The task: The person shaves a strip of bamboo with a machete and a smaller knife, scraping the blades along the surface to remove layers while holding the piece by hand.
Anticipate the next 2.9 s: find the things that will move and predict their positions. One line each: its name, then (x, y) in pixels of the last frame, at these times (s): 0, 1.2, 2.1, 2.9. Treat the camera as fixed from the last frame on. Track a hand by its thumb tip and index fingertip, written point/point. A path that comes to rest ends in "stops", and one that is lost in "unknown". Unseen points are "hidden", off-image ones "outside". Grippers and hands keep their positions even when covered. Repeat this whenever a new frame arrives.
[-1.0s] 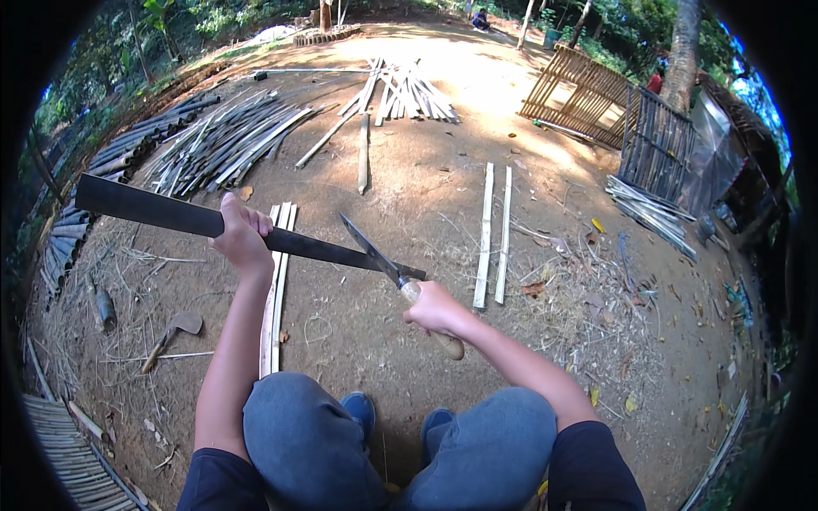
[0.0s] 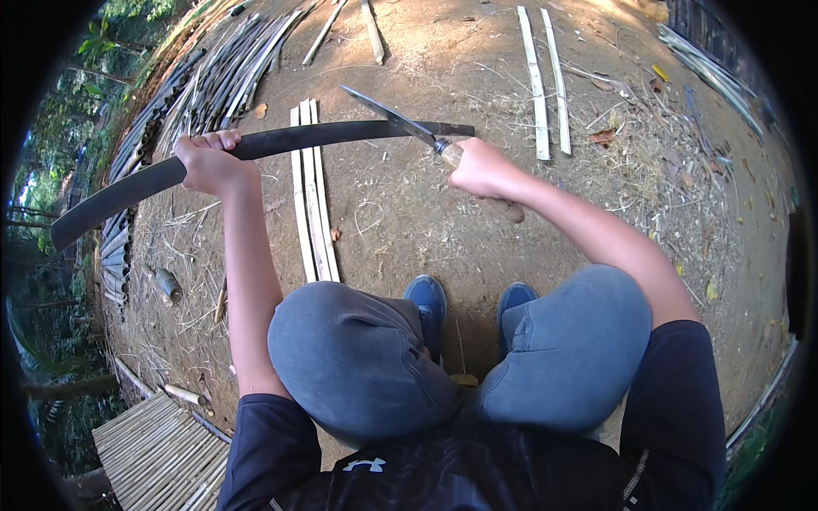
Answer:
dark bamboo strip: (249, 146) (264, 139) (272, 140) (234, 148)
machete with wooden handle: (435, 143) (486, 165) (488, 154) (499, 154)
right hand: (461, 177)/(464, 174) (493, 191)/(494, 189) (490, 173)/(493, 173) (505, 175)/(506, 176)

